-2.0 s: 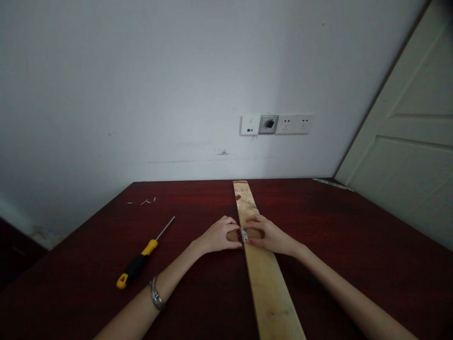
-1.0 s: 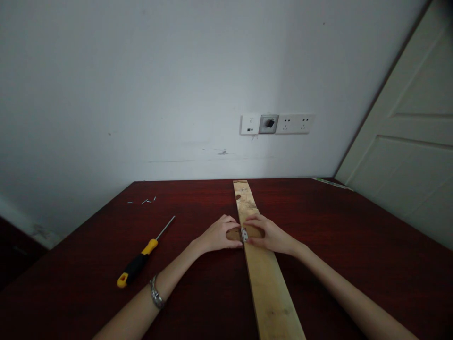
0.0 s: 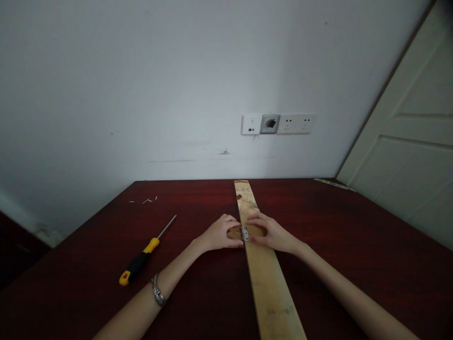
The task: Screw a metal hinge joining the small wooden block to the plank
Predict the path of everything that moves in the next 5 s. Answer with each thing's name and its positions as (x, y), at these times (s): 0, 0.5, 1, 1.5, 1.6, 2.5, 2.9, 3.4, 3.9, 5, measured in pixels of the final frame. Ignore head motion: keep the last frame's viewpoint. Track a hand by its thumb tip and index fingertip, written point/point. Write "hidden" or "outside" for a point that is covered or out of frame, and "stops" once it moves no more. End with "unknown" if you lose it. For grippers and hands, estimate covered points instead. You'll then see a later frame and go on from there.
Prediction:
small silver screw: (132, 201) (132, 201) (132, 201) hidden hidden hidden hidden (171, 198) hidden hidden
small silver screw: (145, 202) (145, 202) (145, 202) (145, 202) (145, 202) (145, 202) (145, 202) (145, 202) (145, 202) (189, 198)
left hand: (244, 246)/(244, 227) (215, 215)/(222, 213) (209, 209)/(214, 207) (134, 197)/(138, 196) (126, 204)/(130, 204) (131, 205)/(134, 206) (133, 204)/(135, 207) (172, 196)/(173, 198) (185, 202)/(185, 206) (185, 199)/(186, 200)
right hand: (251, 237)/(245, 224) (266, 219)/(261, 213) (266, 222)/(263, 213) (261, 208)/(257, 204) (246, 198)/(243, 196) (190, 205)/(186, 207) (195, 204)/(190, 205) (190, 200)/(187, 195) (191, 198)/(183, 202) (197, 196)/(189, 199)

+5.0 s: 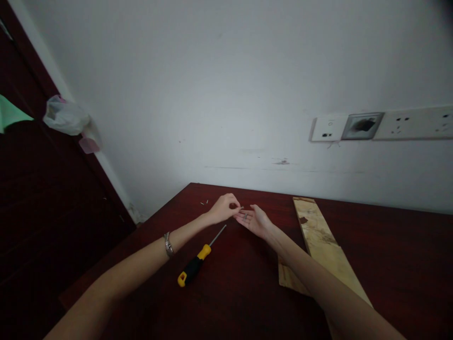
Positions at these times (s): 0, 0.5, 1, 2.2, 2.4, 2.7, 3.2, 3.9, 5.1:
small silver screw: (241, 208) hidden hidden hidden hidden hidden hidden hidden (286, 232)
left hand: (237, 207)/(238, 209) (205, 196)/(209, 195) (205, 203)/(205, 206) (207, 202)/(210, 204) (208, 202)/(209, 205) (246, 208)/(248, 209) (278, 227)/(279, 230) (264, 207)/(266, 215) (271, 224)/(273, 225)
right hand: (249, 207)/(240, 209) (255, 208)/(248, 208) (260, 210)/(253, 210) unknown

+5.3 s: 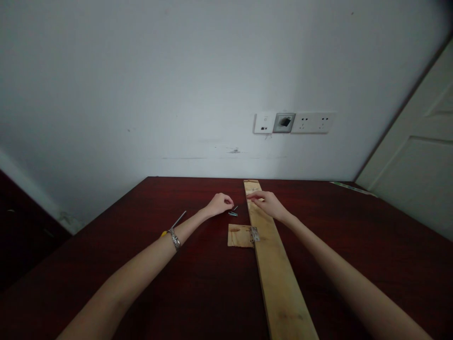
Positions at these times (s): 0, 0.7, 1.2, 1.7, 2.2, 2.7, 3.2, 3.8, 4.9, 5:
small silver screw: (236, 208) (236, 208) (235, 207) (245, 198) (251, 201) (252, 200) (258, 211) (257, 224) (256, 228) (256, 228)
left hand: (232, 206)/(234, 207) (234, 204)/(233, 205) (236, 209)/(234, 207) (247, 196)/(242, 199) (251, 200)/(248, 202) (252, 201)/(251, 205) (246, 220)/(246, 218) (252, 251)/(253, 224) (249, 250)/(253, 220) (249, 250)/(254, 220)
right hand: (253, 199)/(247, 199) (264, 204)/(257, 204) (263, 205)/(257, 205) (259, 203)/(253, 201) (256, 204)/(249, 201) (257, 202)/(254, 201) (259, 210)/(258, 210) (258, 222)/(258, 223) (257, 228)/(256, 229) (257, 229)/(256, 228)

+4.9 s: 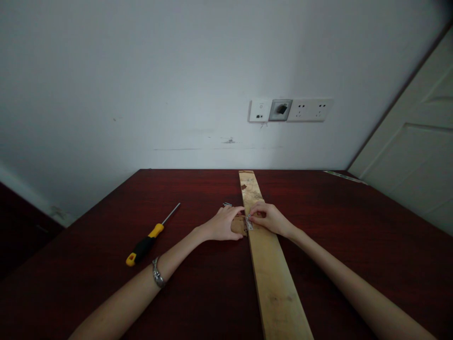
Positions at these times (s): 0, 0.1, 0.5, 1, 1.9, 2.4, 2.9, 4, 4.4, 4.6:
small silver screw: hidden hidden hidden hidden hidden hidden (244, 201) (253, 220) stops
left hand: (242, 239)/(247, 210) (242, 239)/(247, 210) (242, 239)/(247, 211) (228, 206)/(230, 198) (227, 202)/(228, 206) (226, 200)/(226, 204) (242, 204)/(243, 205) (247, 235)/(251, 209) stops
right hand: (250, 218)/(249, 219) (250, 219)/(249, 218) (250, 217)/(249, 217) (249, 218)/(249, 218) (257, 208)/(254, 210) (258, 207)/(255, 209) (252, 206)/(249, 206) (255, 220)/(255, 222) stops

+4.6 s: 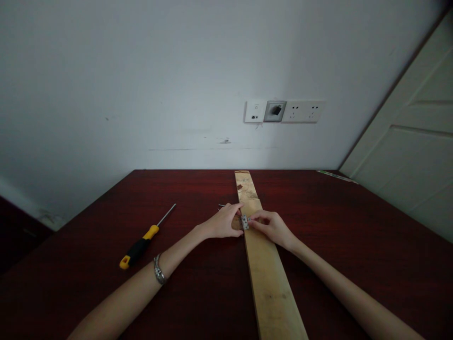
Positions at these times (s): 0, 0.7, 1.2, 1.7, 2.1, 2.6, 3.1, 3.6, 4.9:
left hand: (242, 235)/(246, 207) (241, 233)/(247, 207) (241, 232)/(246, 207) (241, 233)/(246, 207) (241, 235)/(247, 206) (241, 229)/(246, 204) (238, 223)/(246, 205) (236, 222)/(245, 206) (228, 211)/(235, 200)

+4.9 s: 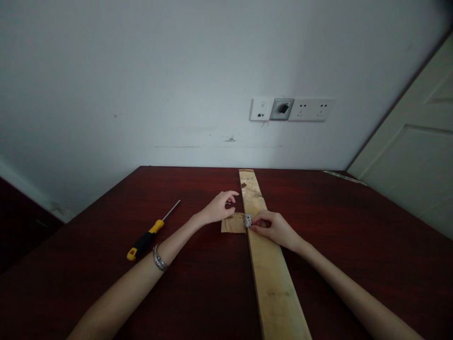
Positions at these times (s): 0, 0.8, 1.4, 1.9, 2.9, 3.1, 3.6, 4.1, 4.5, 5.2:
small silver screw: hidden (227, 204) (227, 204) (226, 204) (233, 188) (235, 187) (242, 192) (242, 195) (243, 195) (246, 198)
left hand: (232, 209)/(239, 198) (224, 202)/(226, 200) (227, 203)/(227, 207) (225, 204)/(224, 205) (233, 188)/(232, 187) (235, 189)/(233, 189) (241, 194)/(242, 195) (241, 197)/(243, 197) (239, 199)/(243, 199) (232, 217)/(231, 210)
right hand: (253, 227)/(252, 227) (257, 220)/(256, 223) (256, 220)/(255, 224) (255, 218)/(253, 221) (243, 199)/(241, 196) (245, 199)/(242, 195) (245, 199)/(244, 194) (246, 199)/(243, 199) stops

